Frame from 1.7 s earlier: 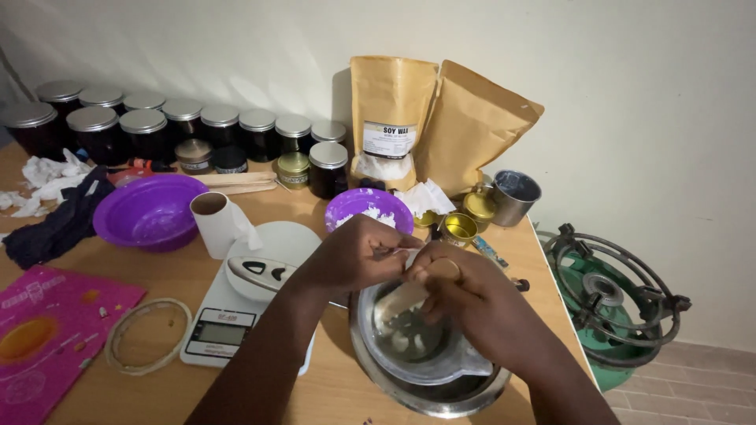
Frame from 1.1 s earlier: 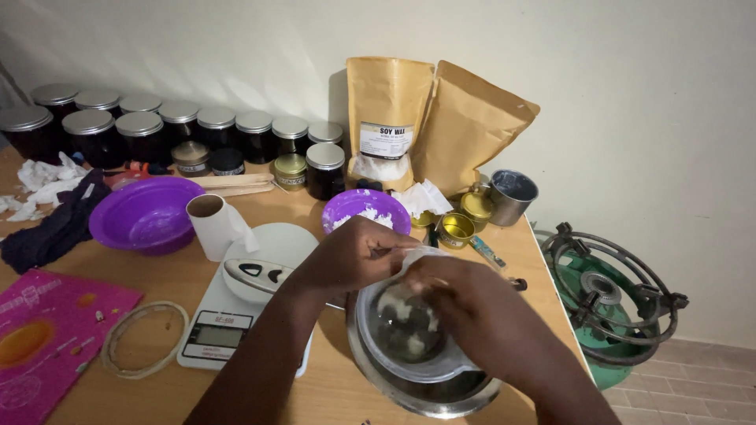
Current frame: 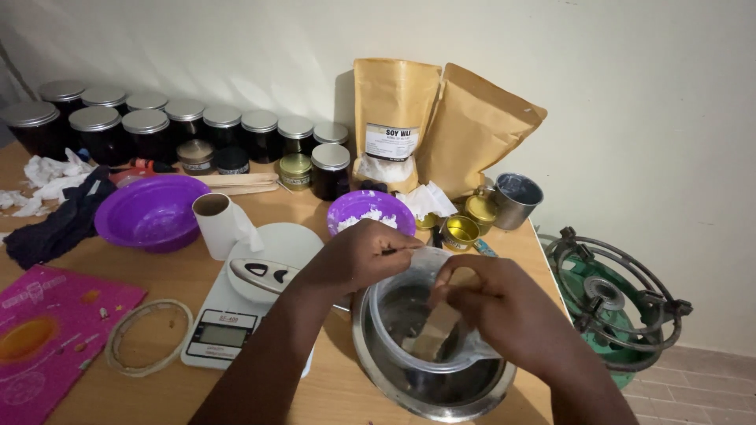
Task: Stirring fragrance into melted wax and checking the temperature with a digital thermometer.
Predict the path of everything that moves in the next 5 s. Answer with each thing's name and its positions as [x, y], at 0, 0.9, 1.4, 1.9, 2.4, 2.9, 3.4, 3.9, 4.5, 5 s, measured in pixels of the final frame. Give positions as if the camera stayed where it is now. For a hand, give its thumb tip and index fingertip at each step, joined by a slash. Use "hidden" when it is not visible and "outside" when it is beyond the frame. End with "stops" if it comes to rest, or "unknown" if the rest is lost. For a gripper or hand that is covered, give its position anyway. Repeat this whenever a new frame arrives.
wooden stirring stick: [442, 319] [448, 298] [423, 308] [434, 300] [448, 296] [415, 300] [419, 293] [434, 289] [431, 293] [449, 287]
left hand: [410, 256]/[423, 248] [409, 259]/[428, 251] [407, 256]/[424, 248] [418, 257]/[432, 260] [416, 258]/[434, 256] [414, 256]/[427, 257] [413, 256]/[425, 251] [411, 256]/[415, 261] [411, 256]/[425, 248] [415, 257]/[425, 272]
right hand: [449, 292]/[436, 297] [455, 278]/[443, 292] [436, 283]/[418, 299] [434, 284]/[428, 306] [453, 274]/[446, 295] [426, 278]/[411, 291] [428, 277]/[420, 299] [431, 272]/[435, 299] [445, 292]/[426, 297] [463, 265]/[444, 279]

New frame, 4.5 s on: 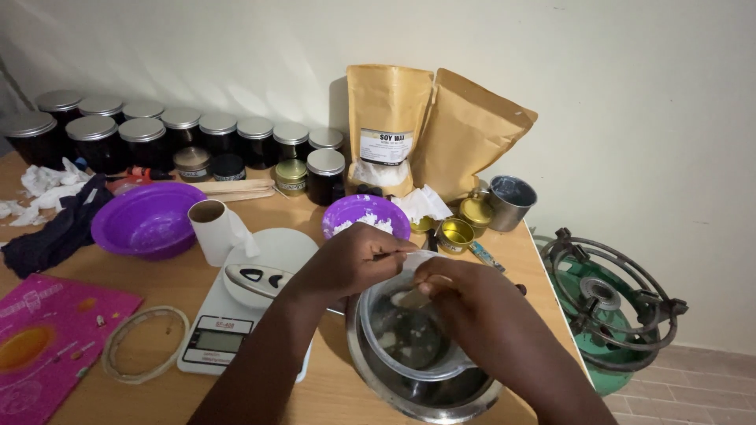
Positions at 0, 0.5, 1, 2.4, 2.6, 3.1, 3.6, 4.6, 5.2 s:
clear plastic measuring jug: [416, 322] [416, 323] [416, 323] [416, 321] [415, 321] [423, 306] [417, 317] [421, 319] [417, 314]
wooden stirring stick: [423, 294] [440, 288] [429, 287] [442, 309] [431, 302] [448, 291] [418, 317] [435, 306] [452, 279]
left hand: [403, 259]/[418, 250] [407, 259]/[418, 274] [410, 260]/[424, 263] [402, 257]/[413, 267] [409, 260]/[420, 265] [398, 252]/[415, 253] [410, 259]/[421, 254] [402, 259]/[417, 253] [399, 256]/[393, 279]
right hand: [436, 294]/[418, 299] [453, 266]/[435, 280] [440, 268]/[433, 286] [448, 286]/[440, 295] [421, 279]/[417, 286] [447, 267]/[446, 284] [414, 293]/[412, 304] [420, 292]/[435, 297] [451, 230]/[444, 260]

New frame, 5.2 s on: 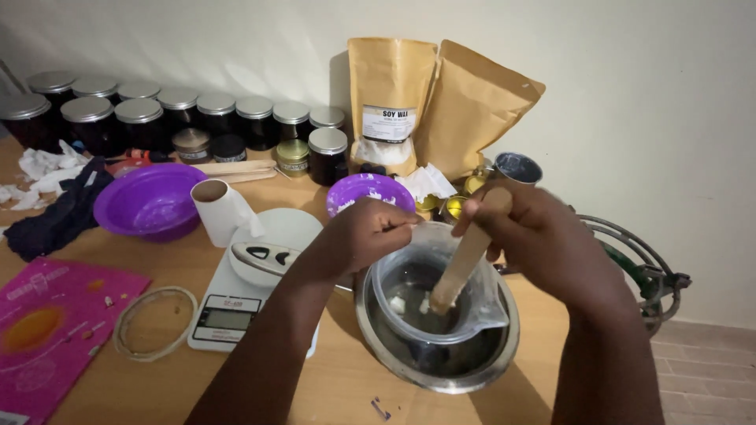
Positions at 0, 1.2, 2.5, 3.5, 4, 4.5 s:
wooden stirring stick: [469, 251] [454, 243] [443, 251] [448, 250] [454, 249] [441, 256]
left hand: [412, 230]/[407, 254] [409, 232]/[429, 234] [415, 230]/[429, 229] [409, 234]/[423, 224] [411, 231]/[422, 224] [410, 232]/[428, 228]
right hand: [468, 202]/[460, 233] [454, 214]/[456, 240] [440, 221]/[442, 243] [446, 213]/[449, 241] [456, 213]/[460, 246] [441, 217]/[454, 251]

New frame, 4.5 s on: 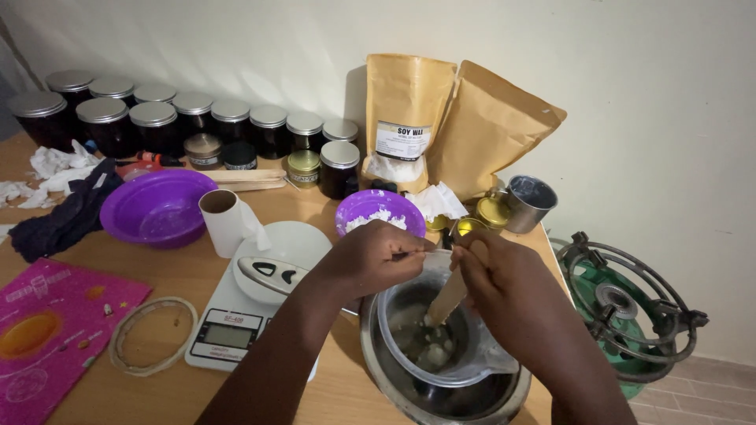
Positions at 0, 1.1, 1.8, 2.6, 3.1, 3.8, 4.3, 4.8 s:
wooden stirring stick: [454, 289] [445, 314] [458, 318] [426, 297] [462, 287] [437, 297] [469, 300] [472, 322]
left hand: [420, 258]/[439, 254] [424, 258]/[435, 250] [418, 259]/[436, 255] [431, 259]/[432, 272] [419, 261]/[434, 260] [435, 259]/[445, 262] [419, 259]/[437, 249] [417, 260]/[436, 249]
right hand: [455, 248]/[468, 284] [441, 273]/[460, 304] [457, 267]/[470, 298] [434, 266]/[429, 285] [464, 256]/[459, 258] [444, 272]/[439, 291] [465, 274]/[475, 298] [468, 322]/[456, 335]

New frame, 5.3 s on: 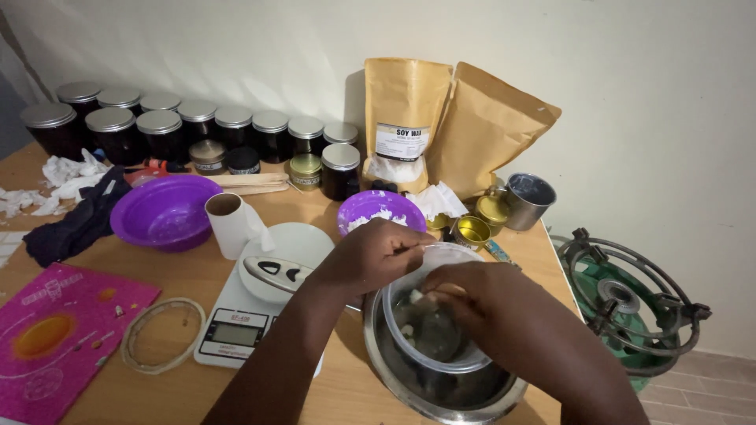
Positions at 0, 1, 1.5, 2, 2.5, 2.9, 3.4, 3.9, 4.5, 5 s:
wooden stirring stick: [446, 297] [438, 305] [430, 290] [460, 293] [457, 318] [421, 295] [450, 285] [460, 303] [438, 296] [467, 307]
left hand: [421, 252]/[436, 241] [421, 251]/[436, 241] [429, 249]/[437, 254] [416, 250]/[438, 244] [414, 254]/[434, 242] [433, 257]/[441, 252] [426, 256]/[439, 251] [419, 256]/[438, 245] [434, 261]/[444, 253] [417, 259]/[436, 243]
right hand: [438, 297]/[423, 302] [419, 303]/[402, 314] [446, 259]/[432, 268] [454, 268]/[459, 289] [451, 278]/[455, 308] [420, 273]/[398, 275] [454, 271]/[453, 286] [457, 262]/[462, 299] [441, 265]/[445, 292] [464, 269]/[468, 299]

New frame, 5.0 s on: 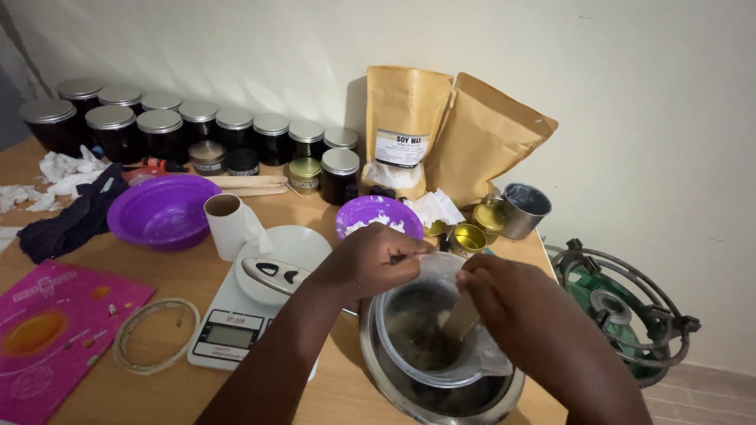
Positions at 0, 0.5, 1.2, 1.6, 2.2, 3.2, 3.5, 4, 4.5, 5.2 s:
wooden stirring stick: [464, 312] [451, 293] [454, 296] [450, 301] [446, 293] [446, 294] [453, 293] [448, 298] [449, 326] [450, 305]
right hand: [462, 274]/[465, 304] [452, 263]/[448, 282] [455, 265]/[451, 277] [450, 265]/[452, 288] [450, 259]/[445, 277] [448, 259]/[451, 284] [459, 258]/[452, 283] [448, 267]/[447, 287] [442, 279]/[458, 314] [447, 272]/[450, 296]

